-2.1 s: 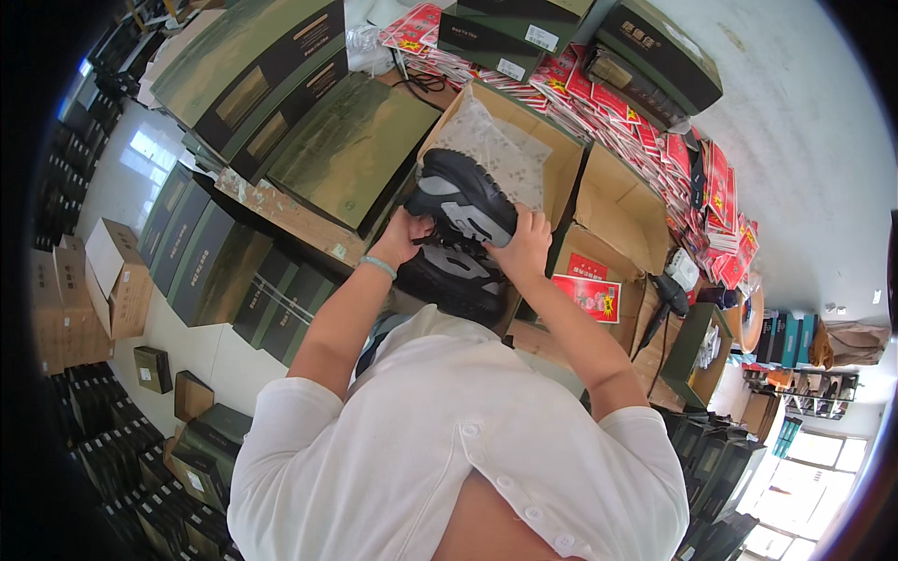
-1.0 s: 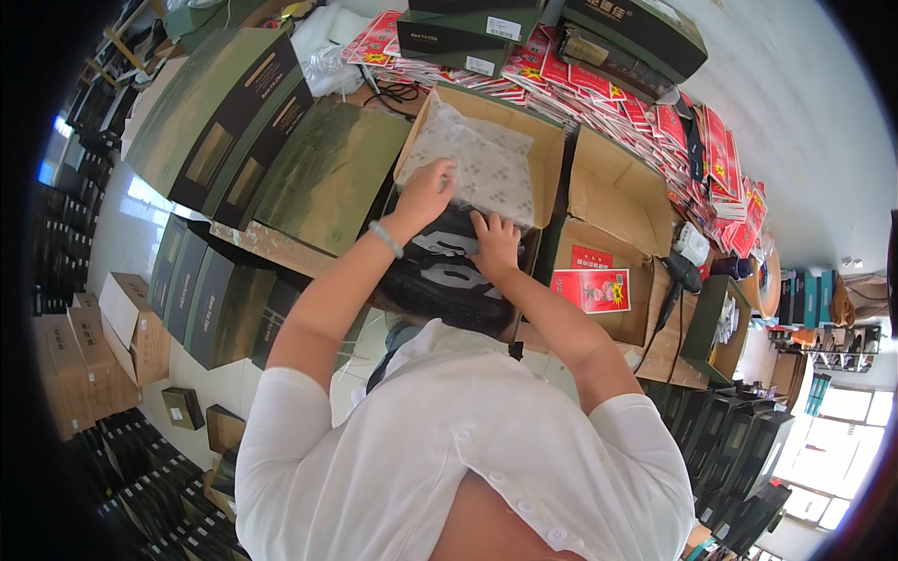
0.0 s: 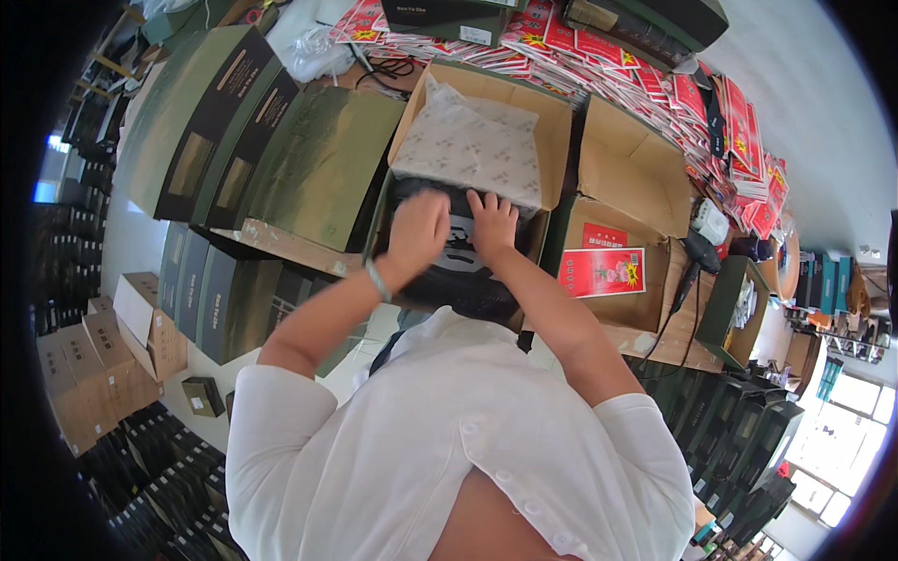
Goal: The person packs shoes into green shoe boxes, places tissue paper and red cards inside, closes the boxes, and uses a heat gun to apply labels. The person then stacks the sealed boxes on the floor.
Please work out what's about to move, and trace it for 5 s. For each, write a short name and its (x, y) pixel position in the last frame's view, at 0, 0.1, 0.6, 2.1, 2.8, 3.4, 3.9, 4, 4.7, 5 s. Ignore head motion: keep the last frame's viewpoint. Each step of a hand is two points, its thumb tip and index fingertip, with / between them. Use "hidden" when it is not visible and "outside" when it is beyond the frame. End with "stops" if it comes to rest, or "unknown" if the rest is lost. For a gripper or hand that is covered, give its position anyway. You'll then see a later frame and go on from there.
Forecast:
black and grey sneaker: (457, 217) (439, 213) (438, 216) (464, 204) stops
large red printed packet: (602, 272) (602, 272) (602, 272) (461, 210) (457, 241) stops
small red card: (605, 237) (605, 237) (605, 237) (605, 237) (602, 232) (597, 232) (453, 298) (448, 299) hidden hidden
left hand: (448, 215)/(445, 207) (439, 273)/(437, 255) (436, 292)/(430, 285) (385, 271)/(375, 257) (417, 274)/(419, 255) (410, 272)/(407, 250) (375, 272)/(370, 249) (376, 271)/(372, 249) (414, 196)/(424, 183) (424, 154)/(423, 134)
right hand: (474, 239)/(471, 194) (472, 239)/(470, 190) (471, 237)/(471, 191) (513, 217)/(513, 210) (598, 234)/(626, 241) (601, 240)/(623, 241) (476, 312)/(482, 306) (470, 313)/(475, 307) (462, 316)/(458, 311) (480, 287)/(476, 269)

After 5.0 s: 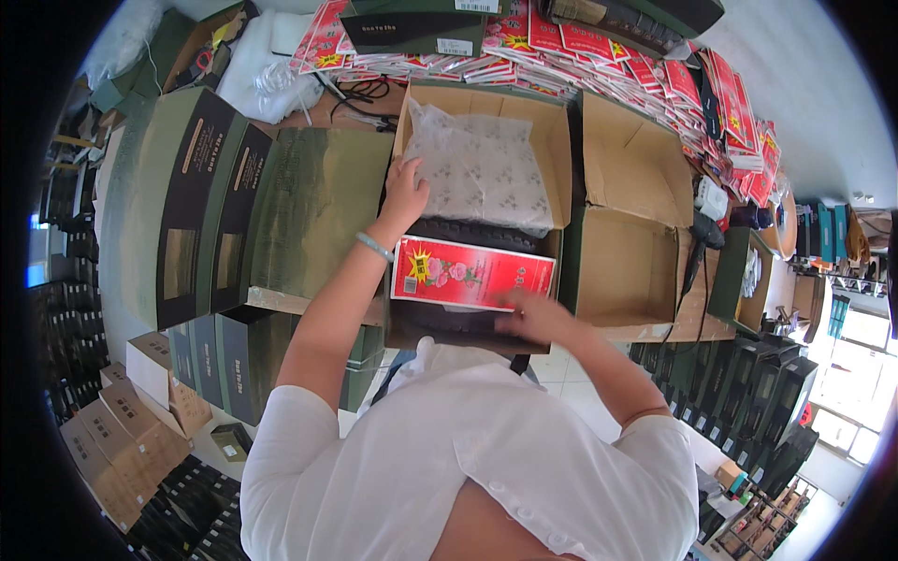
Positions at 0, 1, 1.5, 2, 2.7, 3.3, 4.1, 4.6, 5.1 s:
green shoe box: (477, 217) (477, 217) (477, 217) (477, 217) (477, 217) (476, 217) (471, 261) (485, 243) (431, 189)
white patterned tissue paper: (477, 165) (480, 228) (471, 293) (472, 289) (467, 269) (470, 273) hidden hidden hidden
left hand: (424, 181)/(419, 160) (410, 186)/(404, 165) (417, 319)/(380, 278) (407, 323)/(381, 292) (439, 329)/(421, 331) (405, 326)/(374, 307) (382, 309)/(377, 295) (399, 282)/(397, 272) (405, 280)/(420, 284)
right hand: (505, 315)/(498, 295) (536, 308)/(520, 299) (546, 337)/(531, 334) (549, 333)/(534, 326) (483, 337)/(496, 332) (556, 181)/(558, 187) (539, 295)/(548, 282) (560, 291)/(567, 277) (407, 335)/(405, 292)

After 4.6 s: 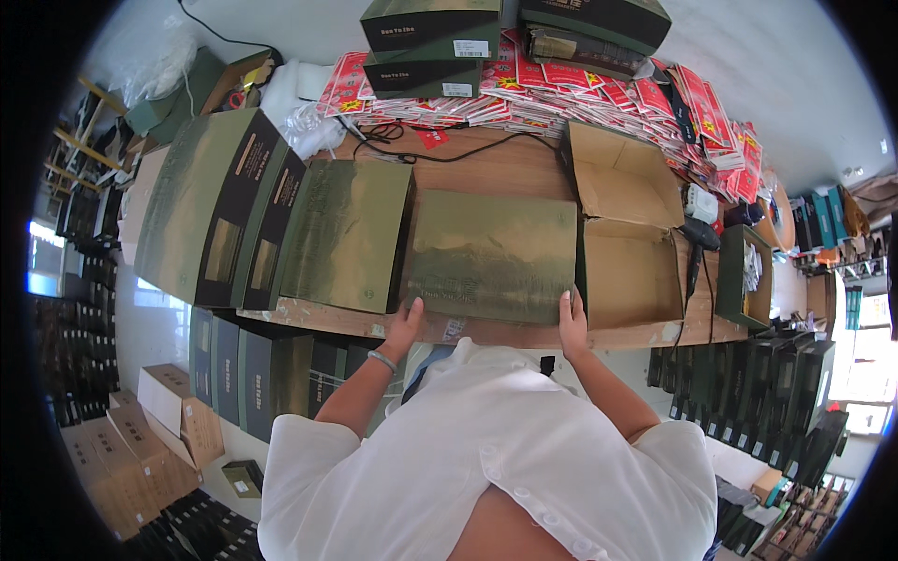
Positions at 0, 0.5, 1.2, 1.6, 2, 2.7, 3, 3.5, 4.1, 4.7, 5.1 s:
green shoe box: (492, 257) (442, 207) (423, 214) stops
worn green shoe box: (629, 227) (629, 227) (633, 232) (616, 232) (595, 271) (612, 253) (570, 254) (647, 257) (662, 263) (671, 273) (676, 280)
black heat gun: (699, 237) (699, 237) (699, 237) (699, 237) (699, 237) (699, 237) (699, 237) (682, 227) (734, 232) (735, 273) (739, 269)
white barcode label: hidden hidden hidden hidden hidden (649, 197) (552, 189) (638, 214) (657, 237) (671, 243) (677, 256)
left hand: (417, 299)/(415, 295) (422, 301)/(436, 308) (564, 319)/(544, 290) (525, 321)/(517, 296) (513, 292)/(497, 285) (513, 294)/(493, 279) (556, 252)/(508, 214) (624, 283)/(607, 241) (629, 322)/(641, 262) (641, 311)/(647, 266) (648, 292)/(641, 261)
right hand: (564, 293)/(571, 283) (426, 315)/(424, 276) (677, 208)/(680, 212) (659, 214)/(655, 219) (678, 255)/(691, 241) (689, 308)/(675, 298) (674, 279)/(679, 274) (670, 256)/(672, 260) (726, 269)/(720, 274) (723, 317)/(717, 311) (727, 314)/(723, 297)

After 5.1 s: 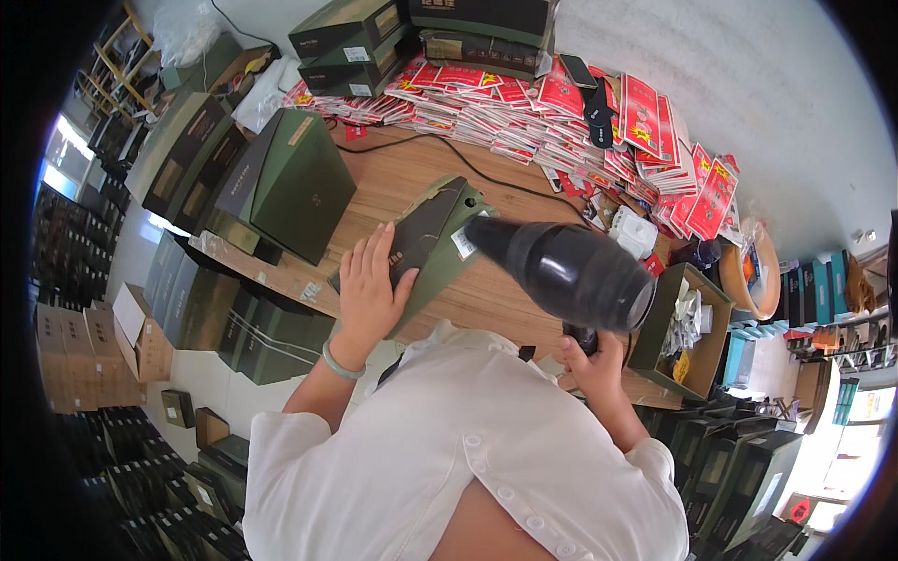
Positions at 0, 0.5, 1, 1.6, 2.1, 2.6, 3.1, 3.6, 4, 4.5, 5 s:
black heat gun: (572, 275) (572, 280) (572, 280) (563, 286) (570, 260) (574, 256) (575, 253) (574, 255) (561, 259) (557, 271) (560, 282)
white barcode label: (464, 240) (477, 240) (468, 224) (460, 217) (459, 215) (461, 219) (469, 231) (469, 232) (483, 211) (466, 233) (464, 218)
left hand: (413, 272)/(388, 226) (399, 270)/(389, 232) (390, 255)/(379, 217) (383, 246)/(372, 209) (384, 244)/(371, 208) (390, 251)/(372, 211) (404, 263)/(380, 222) (405, 264)/(382, 222) (404, 262)/(381, 221) (404, 262)/(380, 222) (394, 252)/(372, 212)
right hand: (557, 341)/(569, 321) (556, 342)/(572, 322) (558, 347)/(565, 338) (549, 342)/(565, 324) (558, 325)/(572, 308) (557, 318)/(576, 292) (558, 316)/(570, 299) (557, 318)/(575, 293) (551, 326)/(561, 312) (545, 332)/(558, 321) (544, 343)/(557, 328)

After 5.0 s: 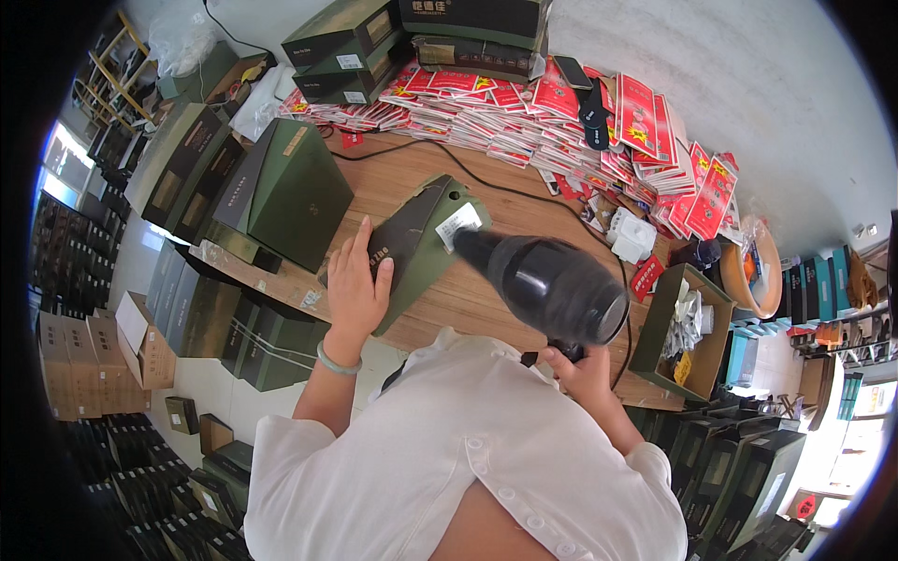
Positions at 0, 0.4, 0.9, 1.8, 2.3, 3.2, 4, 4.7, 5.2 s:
worn green shoe box: (411, 248) (409, 245) (407, 241) (409, 247) (407, 249) (406, 244) (405, 230) (437, 287) (434, 284)
black heat gun: (554, 288) (552, 288) (552, 279) (558, 253) (547, 259) (553, 277) (611, 231) (602, 270) (602, 270)
white barcode label: (457, 224) (455, 223) (453, 219) (453, 229) (450, 244) (453, 221) (444, 215) (489, 286) (496, 290)
left hand: (388, 260)/(365, 220) (384, 255)/(363, 217) (382, 251)/(360, 213) (389, 259)/(365, 220) (389, 262)/(366, 223) (382, 254)/(361, 215) (409, 290)/(378, 223) (418, 344)/(449, 281) (428, 355)/(458, 285)
right hand: (540, 349)/(553, 333) (538, 349)/(549, 333) (542, 342)/(552, 327) (542, 316)/(560, 296) (537, 325)/(552, 300) (541, 334)/(556, 313) (604, 263)/(602, 277) (548, 269)/(562, 252) (515, 273)/(521, 263)

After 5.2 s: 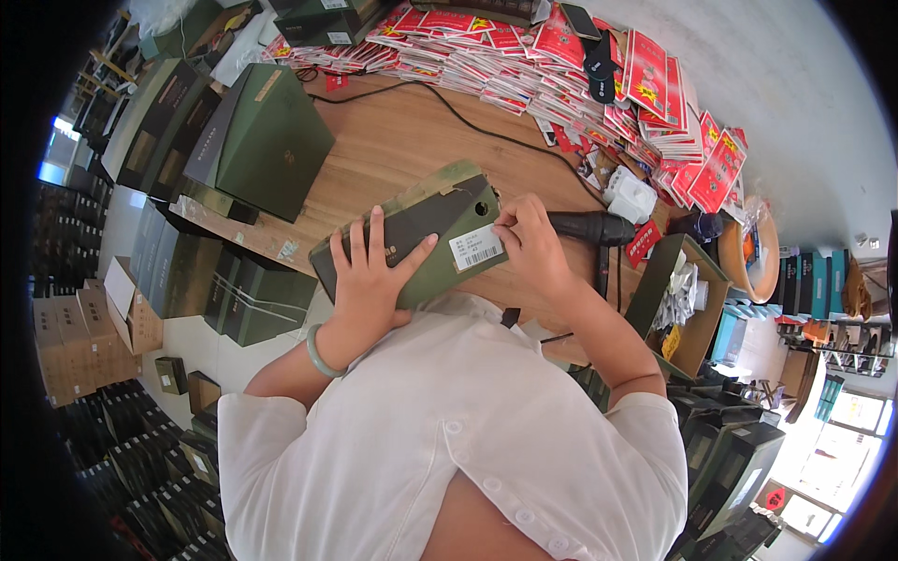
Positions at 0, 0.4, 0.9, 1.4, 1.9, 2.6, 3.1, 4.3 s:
worn green shoe box: (410, 238) (410, 240) (412, 242) (411, 243) (411, 246) (411, 245) (409, 237) (439, 135)
white barcode label: (477, 247) (477, 250) (479, 253) (480, 252) (479, 255) (483, 264) (499, 269) (400, 203)
left hand: (402, 315)/(435, 240) (405, 317)/(437, 241) (408, 318)/(439, 245) (408, 318)/(441, 243) (408, 318)/(442, 244) (409, 316)/(441, 243) (397, 304)/(432, 232) (259, 165)/(247, 104)
right hand: (500, 229)/(507, 219) (499, 231)/(498, 223) (500, 234)/(493, 224) (502, 238)/(502, 224) (504, 243)/(505, 239) (519, 264)/(517, 257) (521, 249)/(522, 253) (397, 214)/(428, 187)

